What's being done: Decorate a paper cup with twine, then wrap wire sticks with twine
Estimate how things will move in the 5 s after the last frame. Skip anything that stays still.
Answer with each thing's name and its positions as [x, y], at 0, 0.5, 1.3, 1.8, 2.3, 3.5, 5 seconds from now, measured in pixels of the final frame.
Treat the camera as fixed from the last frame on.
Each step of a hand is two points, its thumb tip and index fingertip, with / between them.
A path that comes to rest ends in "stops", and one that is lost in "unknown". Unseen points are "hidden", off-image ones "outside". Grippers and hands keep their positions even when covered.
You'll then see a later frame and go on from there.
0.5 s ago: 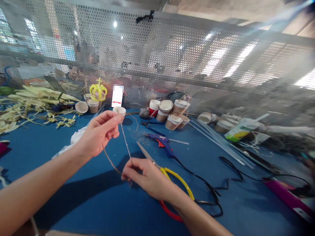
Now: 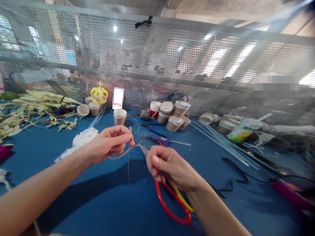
thin metal wire stick: [129, 156] [118, 151] [125, 175] [123, 171] [125, 171] [126, 173] [128, 179]
piece of brown twine: [125, 153] [132, 146] [108, 192] [117, 192] [120, 192] [122, 195] [114, 196]
left hand: [131, 133]/[127, 138] [121, 124]/[118, 128] [139, 160]/[134, 161] [136, 156]/[133, 159] [137, 157]/[134, 159] [139, 159]/[135, 162] [139, 159]/[135, 163]
right hand: [153, 158]/[157, 164] [161, 132]/[162, 144] [138, 154]/[137, 154] [137, 152]/[138, 155] stops

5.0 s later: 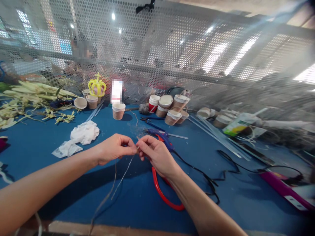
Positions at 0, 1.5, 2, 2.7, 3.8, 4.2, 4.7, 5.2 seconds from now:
thin metal wire stick: [127, 170] [124, 165] [128, 163] [127, 163] [127, 171] [128, 174] [129, 172] [131, 163]
piece of brown twine: [114, 186] [100, 182] [99, 185] [99, 184] [100, 184] [99, 185] [101, 181] [100, 181]
left hand: [138, 151]/[135, 154] [140, 151]/[135, 152] [137, 151]/[134, 153] [137, 151]/[130, 153] [135, 156]/[131, 156] [137, 155]/[130, 156] [137, 153]/[129, 155] [136, 154]/[127, 157]
right hand: [138, 142]/[138, 147] [138, 140]/[141, 147] [138, 140]/[141, 148] [133, 143]/[135, 147] [133, 145]/[138, 150] [132, 146]/[137, 151] [135, 145]/[135, 149] [132, 146]/[136, 151]

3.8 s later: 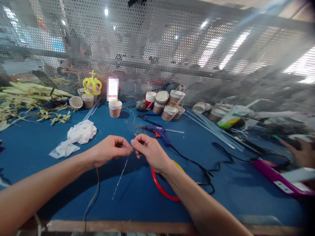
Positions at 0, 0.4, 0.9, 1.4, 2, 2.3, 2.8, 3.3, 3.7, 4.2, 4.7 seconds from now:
thin metal wire stick: [125, 167] [125, 170] [126, 168] [128, 159] [124, 169] [124, 170] [122, 166] [123, 163] [126, 166] [127, 168] [124, 166]

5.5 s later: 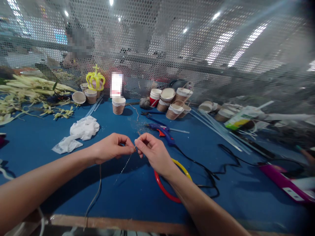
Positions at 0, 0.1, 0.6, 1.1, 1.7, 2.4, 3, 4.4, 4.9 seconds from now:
piece of brown twine: [100, 178] [100, 178] [100, 178] [100, 176] [115, 173] [116, 174] stops
left hand: [136, 150]/[132, 152] [135, 150]/[132, 152] [136, 149]/[131, 153] [137, 148]/[130, 151] [138, 141]/[131, 143] [135, 146]/[128, 149] [134, 144]/[128, 148] [135, 147]/[128, 151] [134, 149]/[129, 152]
right hand: [135, 140]/[138, 146] [135, 140]/[139, 146] [133, 142]/[137, 146] [133, 141]/[136, 144] [133, 131]/[134, 135] [130, 135]/[135, 141] [133, 135]/[131, 140] [130, 140]/[133, 143] [128, 141]/[135, 145]

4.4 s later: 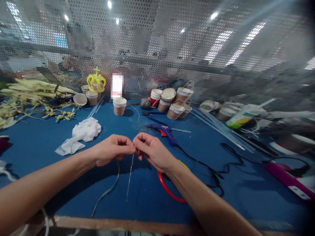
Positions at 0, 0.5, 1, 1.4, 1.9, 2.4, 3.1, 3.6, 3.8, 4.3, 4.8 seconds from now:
thin metal wire stick: [131, 167] [131, 162] [131, 157] [131, 164] [130, 160] [131, 163] [131, 164] [131, 145] stops
piece of brown twine: [118, 178] [119, 177] [116, 177] [120, 179] [115, 178] [114, 177] [115, 177] [111, 171] stops
left hand: [137, 148]/[130, 152] [137, 150]/[132, 153] [135, 151]/[133, 154] [137, 151]/[132, 154] [136, 150]/[130, 153] [136, 150]/[132, 153] [137, 150]/[131, 152] [133, 137]/[129, 140] stops
right hand: [133, 140]/[135, 144] [131, 141]/[137, 146] [131, 140]/[138, 146] [132, 141]/[135, 146] [130, 142]/[137, 146] [131, 140]/[137, 145] [131, 140]/[138, 146] [127, 144]/[130, 149] [126, 147]/[131, 152] stops

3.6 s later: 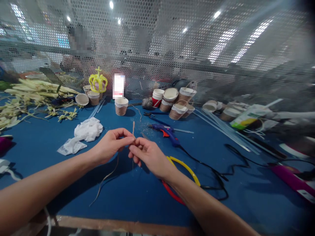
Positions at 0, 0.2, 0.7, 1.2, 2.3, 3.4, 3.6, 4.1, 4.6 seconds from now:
thin metal wire stick: [133, 146] [133, 146] [133, 147] [133, 147] [134, 160] stops
left hand: [135, 138]/[131, 140] [135, 138]/[130, 140] [135, 139]/[131, 141] [136, 139]/[131, 141] [139, 152]/[134, 153] stops
right hand: [129, 145]/[132, 150] [128, 147]/[133, 153] [127, 148]/[132, 153] [127, 149]/[132, 153] [136, 141]/[140, 145] [136, 140]/[141, 147] [136, 140]/[142, 147] [136, 140]/[139, 146] [135, 140]/[142, 148]

